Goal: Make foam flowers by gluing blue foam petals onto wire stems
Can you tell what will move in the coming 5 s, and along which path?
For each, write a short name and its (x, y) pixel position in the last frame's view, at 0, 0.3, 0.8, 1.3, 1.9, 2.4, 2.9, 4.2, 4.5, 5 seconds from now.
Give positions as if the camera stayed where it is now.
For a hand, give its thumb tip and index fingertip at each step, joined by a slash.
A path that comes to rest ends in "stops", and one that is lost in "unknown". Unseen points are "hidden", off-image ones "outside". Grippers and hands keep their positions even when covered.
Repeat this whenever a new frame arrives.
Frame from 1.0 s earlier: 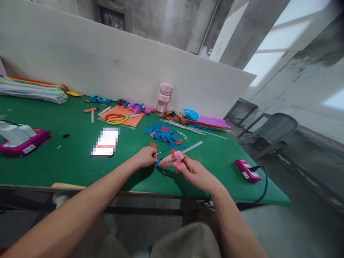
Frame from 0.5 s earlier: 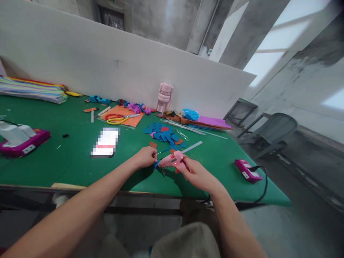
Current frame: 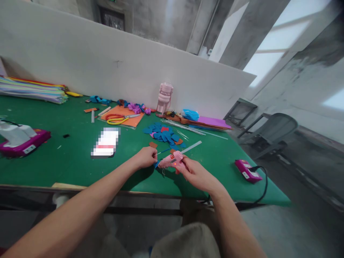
pink hot glue gun: (175, 160) (175, 160) (175, 160) (175, 159) (177, 159) (183, 156) (196, 153) (208, 159) stops
blue foam petal: (156, 165) (156, 165) (156, 165) (157, 164) (158, 164) (158, 165) (162, 156) (148, 142) (154, 156) (176, 148)
wire stem with blue foam tip: (161, 152) (161, 152) (161, 152) (161, 152) (162, 152) (162, 152) (160, 144) (144, 126) (154, 139) (164, 139)
left hand: (155, 161)/(155, 162) (155, 161)/(155, 162) (154, 161)/(156, 162) (155, 161)/(155, 162) (155, 161)/(156, 162) (155, 161)/(156, 162) (164, 153)/(158, 153) (148, 139)/(144, 141) (156, 150)/(151, 153) (168, 145)/(166, 150)
right hand: (177, 165)/(172, 158) (178, 164)/(172, 158) (177, 164)/(172, 155) (178, 165)/(173, 155) (180, 162)/(176, 155) (186, 159)/(181, 158) (200, 156)/(196, 156) (157, 212)/(149, 203) (166, 154)/(161, 153) (179, 146)/(173, 151)

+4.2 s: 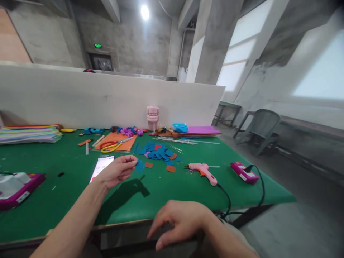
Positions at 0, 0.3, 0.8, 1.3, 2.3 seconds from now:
blue foam petal: (140, 166) (147, 178) (168, 166) (175, 163) (175, 162)
wire stem with blue foam tip: (134, 152) (146, 162) (155, 160) (168, 167) (169, 169)
left hand: (140, 163)/(136, 165) (149, 172)/(145, 175) (158, 165)/(159, 170) (171, 172)/(171, 179) (172, 173)/(173, 179)
right hand: (156, 238)/(148, 231) (159, 174)/(155, 173) (170, 164)/(166, 169) (178, 160)/(176, 168) (178, 160)/(176, 166)

